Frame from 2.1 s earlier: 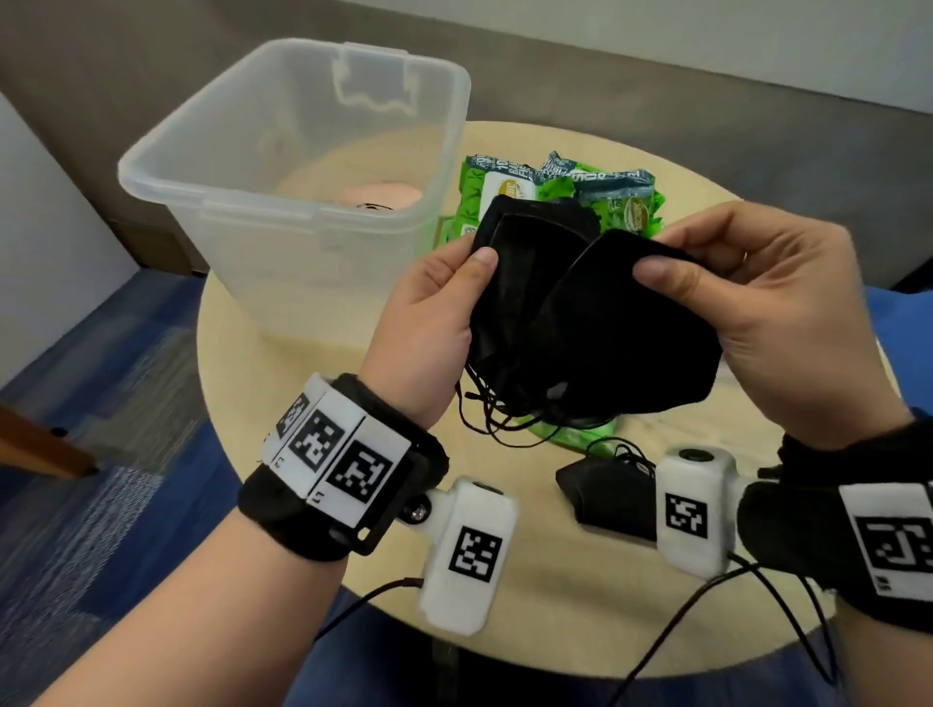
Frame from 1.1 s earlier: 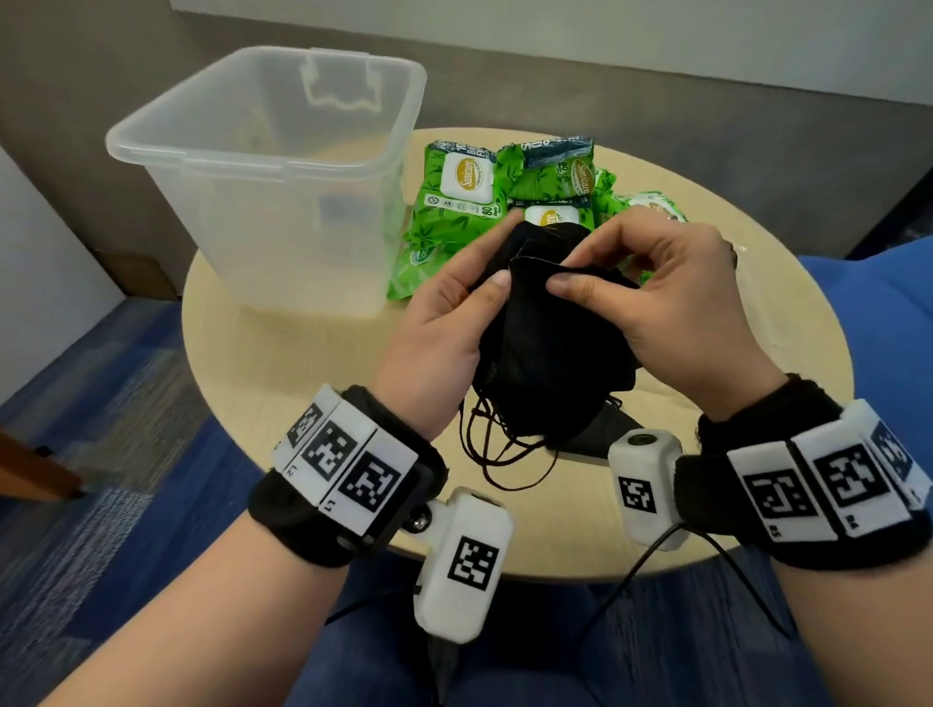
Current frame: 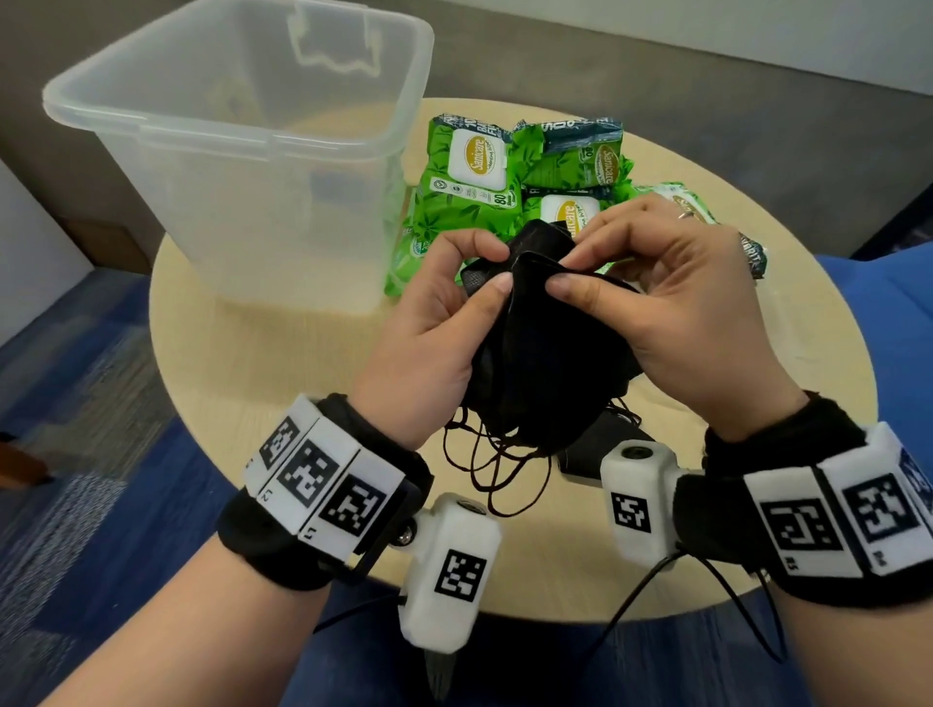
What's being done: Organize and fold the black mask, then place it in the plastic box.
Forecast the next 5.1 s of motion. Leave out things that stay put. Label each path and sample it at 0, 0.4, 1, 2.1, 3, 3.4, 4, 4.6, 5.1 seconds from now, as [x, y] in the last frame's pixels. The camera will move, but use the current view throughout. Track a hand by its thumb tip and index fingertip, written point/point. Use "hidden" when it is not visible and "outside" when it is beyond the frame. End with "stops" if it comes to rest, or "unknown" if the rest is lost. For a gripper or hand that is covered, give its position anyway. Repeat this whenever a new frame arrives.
stack of black masks: [542, 347] [535, 356] [529, 364] [541, 284] [541, 348] [508, 300] [471, 292] [478, 325] [480, 251]
left hand: [510, 281]/[511, 258] [480, 293]/[513, 247] [470, 297]/[482, 207] [451, 281]/[475, 260] [518, 294]/[528, 304] [446, 259]/[469, 264] [436, 246]/[464, 262] [463, 269]/[477, 278] [457, 267]/[472, 237]
right hand: [546, 280]/[562, 263] [538, 294]/[550, 287] [524, 298]/[538, 302] [625, 242]/[656, 239] [560, 304]/[574, 290] [591, 316]/[604, 304] [561, 301]/[580, 286] [494, 299]/[501, 292] [538, 253]/[546, 254]

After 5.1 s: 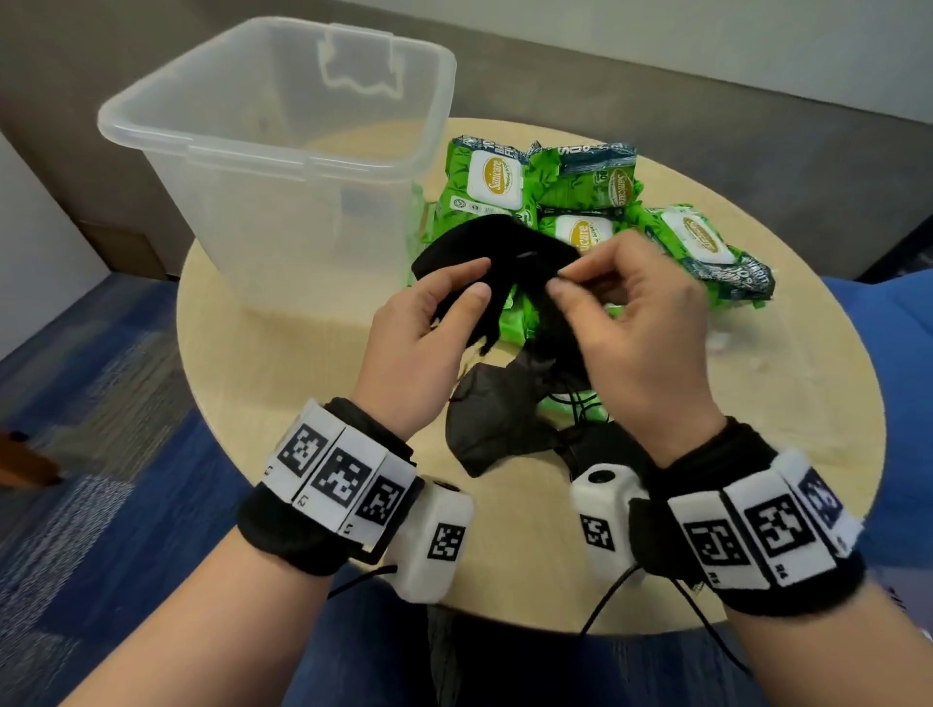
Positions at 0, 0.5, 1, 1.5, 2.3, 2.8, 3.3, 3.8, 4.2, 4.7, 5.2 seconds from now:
stack of black masks: [503, 270] [502, 291] [526, 359] [531, 336] [541, 341] [528, 372] [528, 333] [553, 296] [486, 328] [427, 337] [393, 324]
black face mask: [496, 415] [496, 415] [496, 415] [496, 415] [496, 415] [496, 415] [496, 415] [496, 415] [496, 415] [496, 415] [483, 377]
black face mask: hidden hidden hidden hidden hidden hidden hidden [591, 373] [555, 403] [561, 376] [561, 376]
left hand: [481, 285]/[495, 256] [472, 290]/[487, 312] [503, 317]/[508, 353] [496, 306]/[515, 309] [475, 303]/[513, 252] [477, 292]/[455, 200] [524, 343]/[456, 200] [475, 367]/[458, 253] [482, 370]/[491, 329] [389, 335]/[419, 295] [378, 323]/[385, 286]
right hand: [558, 273]/[567, 274] [511, 364]/[524, 353] [534, 322]/[535, 314] [559, 298]/[568, 291] [563, 283]/[576, 271] [503, 288]/[514, 291] [519, 338]/[523, 299] [568, 305]/[585, 287] [502, 329]/[508, 316] [522, 344]/[503, 361] [470, 392]/[470, 394]

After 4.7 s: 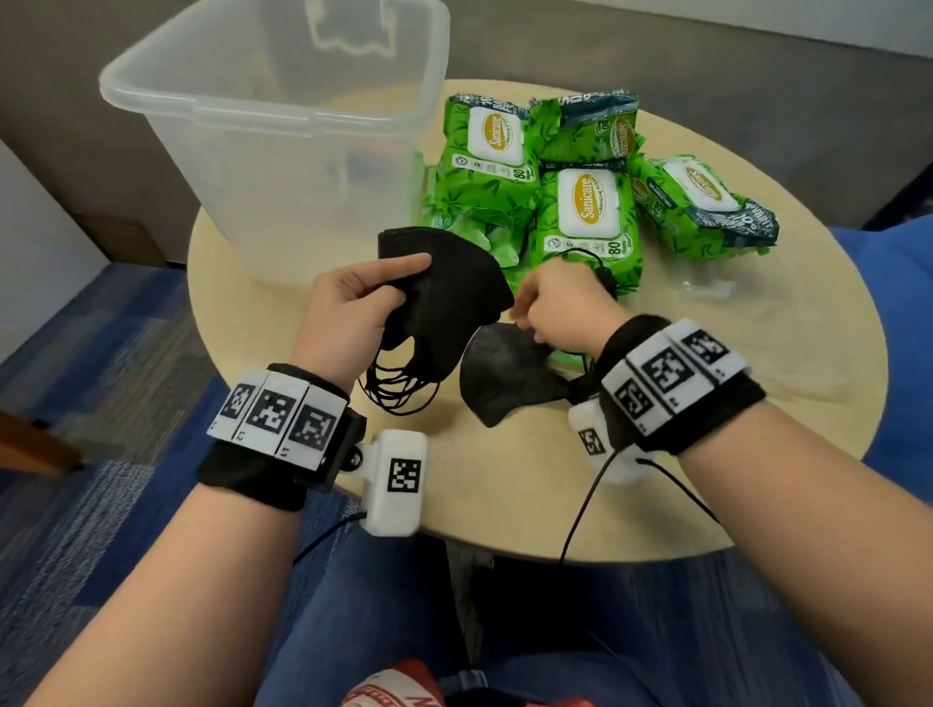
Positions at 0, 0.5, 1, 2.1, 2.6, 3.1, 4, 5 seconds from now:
stack of black masks: [442, 292] [408, 280] [465, 274] [472, 266] [491, 266] [527, 288] [489, 304] [533, 326]
folded black masks: [583, 388] [583, 388] [583, 388] [583, 388] [583, 388] [583, 388] [667, 329] hidden
black face mask: [504, 372] [500, 329] [495, 283] hidden hidden hidden hidden hidden
black face mask: [601, 280] [601, 280] [601, 280] [574, 314] [576, 320] [606, 415] [615, 274] hidden
left hand: [404, 291]/[432, 249] [393, 280]/[398, 243] [392, 207]/[473, 246] [458, 274]/[478, 246] [484, 302]/[493, 242] [511, 311]/[533, 265] [482, 284]/[502, 276] [511, 304]/[523, 297]
right hand: [533, 298]/[515, 316] [483, 347]/[483, 351] [512, 273]/[496, 265] [607, 273]/[614, 283] [613, 294]/[610, 295] [695, 374]/[674, 392] [616, 313]/[633, 256] [565, 278]/[568, 265]

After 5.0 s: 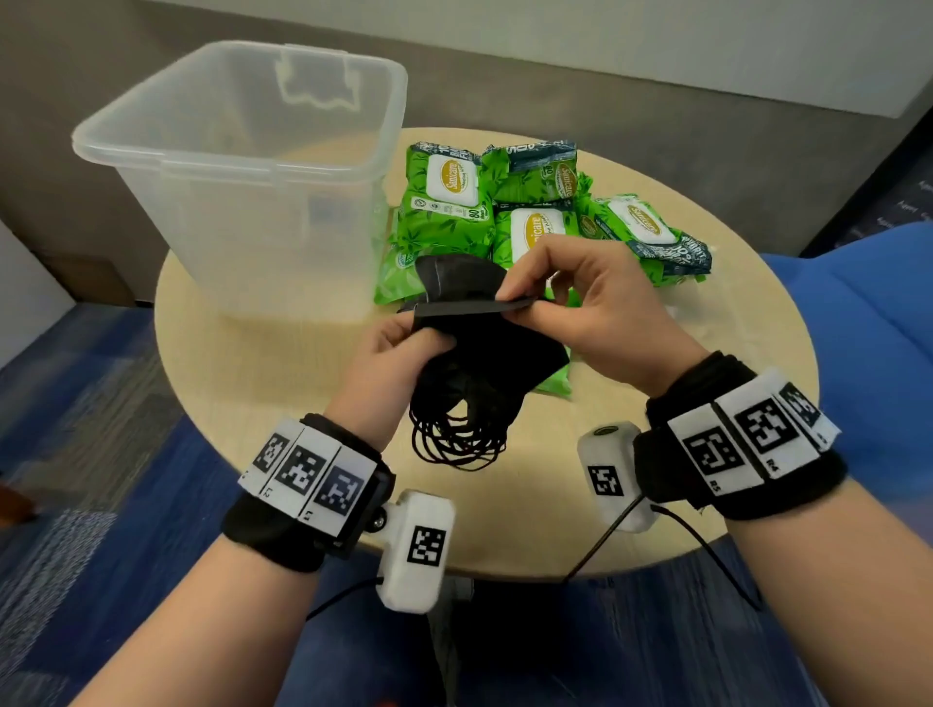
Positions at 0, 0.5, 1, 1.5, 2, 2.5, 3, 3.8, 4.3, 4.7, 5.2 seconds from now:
stack of black masks: [478, 350] [466, 342] [454, 309] [481, 334] [493, 356] [500, 372] [501, 381] [492, 365] [501, 369] [495, 360] [448, 322]
left hand: [458, 331]/[470, 324] [449, 327]/[444, 287] [434, 312]/[428, 262] [465, 330]/[468, 283] [463, 323]/[478, 285] [471, 339]/[480, 275] [479, 351]/[485, 279] [452, 300]/[472, 290] [462, 313]/[479, 296] [456, 319]/[466, 274] [414, 303]/[448, 303]
right hand: [503, 306]/[502, 294] [522, 330]/[521, 322] [584, 298]/[557, 306] [499, 346]/[479, 242] [488, 325]/[470, 246] [495, 346]/[460, 292] [499, 363]/[475, 295] [498, 326]/[513, 316] [504, 335]/[513, 288] [512, 311]/[536, 290] [570, 295]/[527, 309]

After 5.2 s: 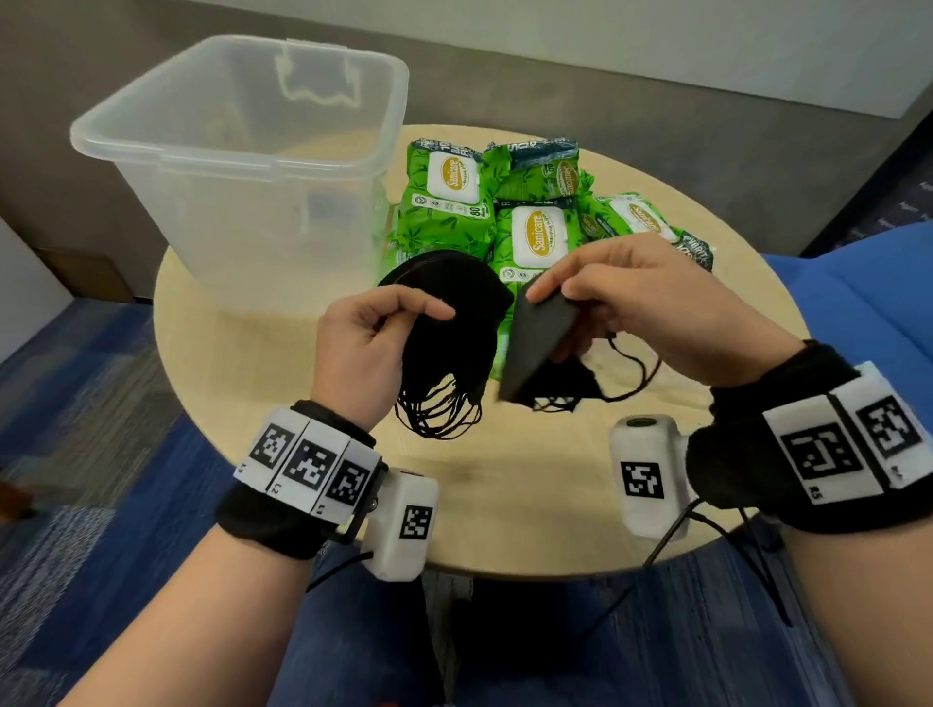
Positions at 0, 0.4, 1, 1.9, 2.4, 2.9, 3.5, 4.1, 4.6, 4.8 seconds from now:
stack of black masks: [449, 321] [460, 321] [488, 349] [524, 329] [539, 313] [526, 355] [506, 368] [494, 363] [503, 352] [499, 346]
left hand: [415, 301]/[449, 301] [441, 290]/[453, 267] [470, 321]/[468, 263] [469, 326]/[457, 257] [446, 324]/[445, 261] [496, 307]/[496, 269] [468, 300]/[460, 227] [471, 300]/[444, 225] [476, 309]/[428, 201] [489, 327]/[436, 207]
right hand: [572, 294]/[528, 308] [509, 299]/[526, 287] [475, 285]/[509, 303] [530, 336]/[521, 289] [560, 321]/[547, 288] [521, 330]/[510, 311] [497, 332]/[479, 278] [493, 333]/[501, 315] [508, 308]/[533, 295] [514, 305]/[533, 296]

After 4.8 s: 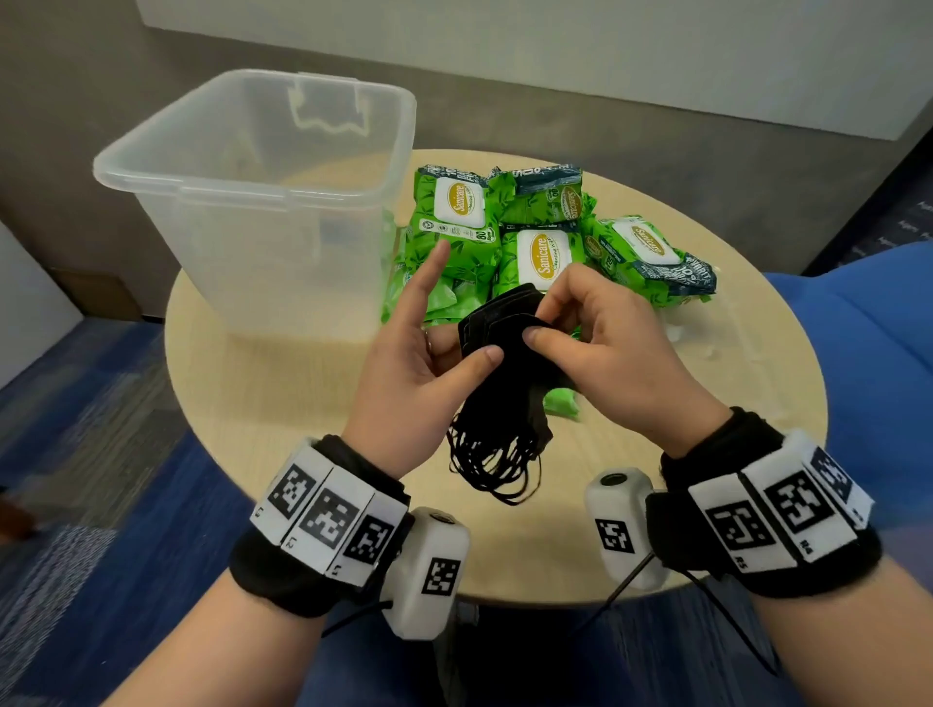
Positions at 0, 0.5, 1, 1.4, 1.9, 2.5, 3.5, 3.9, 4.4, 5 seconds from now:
stack of black masks: [507, 372] [507, 392] [510, 391] [512, 392] [510, 399] [517, 416] [527, 396] [534, 402] [502, 334] [497, 256]
left hand: [498, 354]/[446, 237] [473, 340]/[441, 244] [471, 329]/[457, 253] [475, 341]/[445, 258] [484, 352]/[444, 256] [488, 339]/[458, 268] [506, 367]/[521, 335] [525, 360]/[488, 244] [480, 304]/[497, 279] [490, 264]/[514, 213]
right hand: [521, 330]/[541, 323] [510, 358]/[524, 326] [512, 348]/[527, 333] [514, 347]/[494, 320] [511, 358]/[507, 348] [495, 370]/[511, 340] [497, 351]/[536, 318] [512, 338]/[555, 353] [539, 289]/[541, 299] [514, 241]/[505, 218]

